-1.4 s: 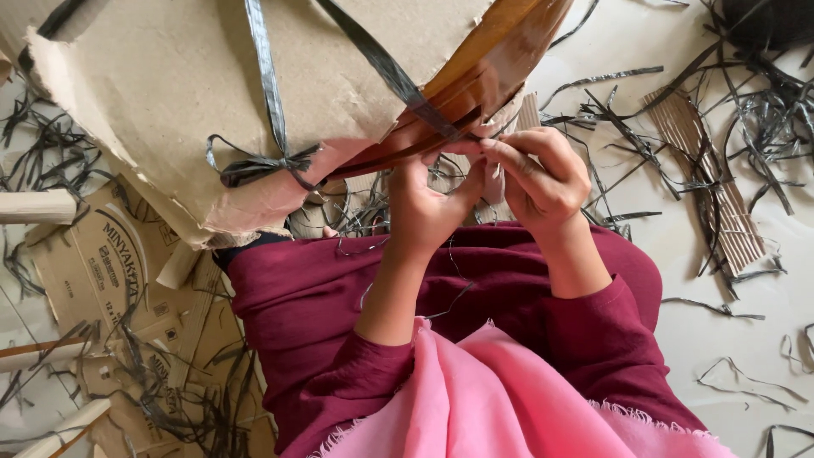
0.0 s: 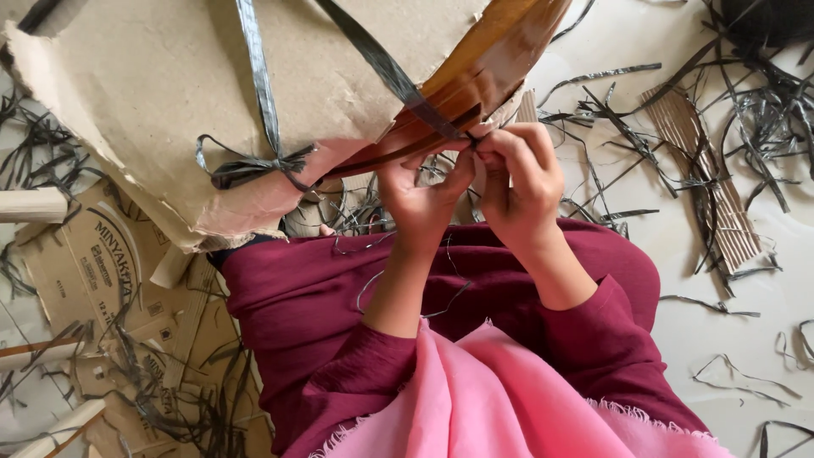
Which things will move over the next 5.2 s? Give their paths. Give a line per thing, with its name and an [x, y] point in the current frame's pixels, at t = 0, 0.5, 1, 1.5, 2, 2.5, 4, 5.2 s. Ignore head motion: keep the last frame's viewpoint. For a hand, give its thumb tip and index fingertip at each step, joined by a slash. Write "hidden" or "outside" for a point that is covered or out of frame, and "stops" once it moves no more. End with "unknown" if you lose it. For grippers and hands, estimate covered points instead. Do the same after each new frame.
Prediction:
left hand: [474, 154]/[466, 147] [473, 150]/[473, 155] [479, 140]/[482, 134] [462, 159]/[468, 158] [472, 156]/[473, 157] [467, 157]/[470, 160] [475, 158]/[475, 151] [456, 138]/[448, 137]
right hand: [495, 139]/[477, 145] [489, 144]/[483, 148] [478, 145]/[476, 152] [484, 141]/[487, 141] [489, 146]/[482, 154] [484, 149]/[480, 154] [473, 149]/[480, 151] [494, 140]/[508, 121]

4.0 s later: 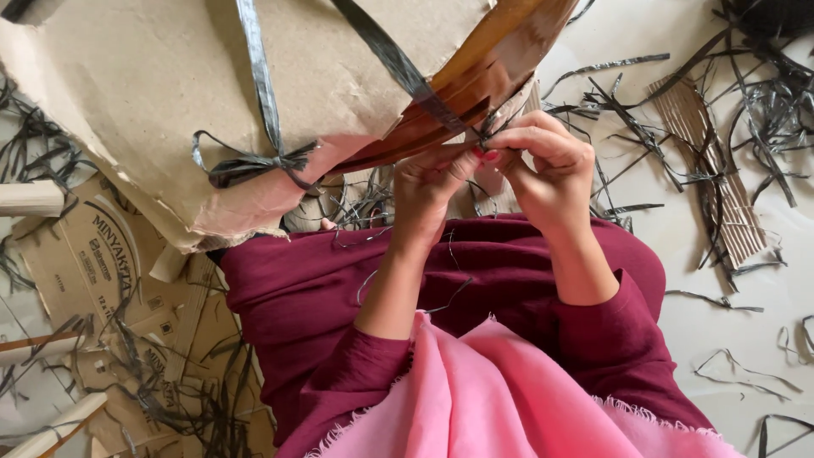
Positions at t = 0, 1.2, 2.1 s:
black plastic raffia string: [481, 137] [483, 129] [556, 64]
left hand: [481, 153]/[481, 145] [461, 131]/[453, 131] [464, 270]/[463, 268]
right hand: [480, 144]/[487, 146] [500, 134]/[516, 114] [503, 257]/[512, 256]

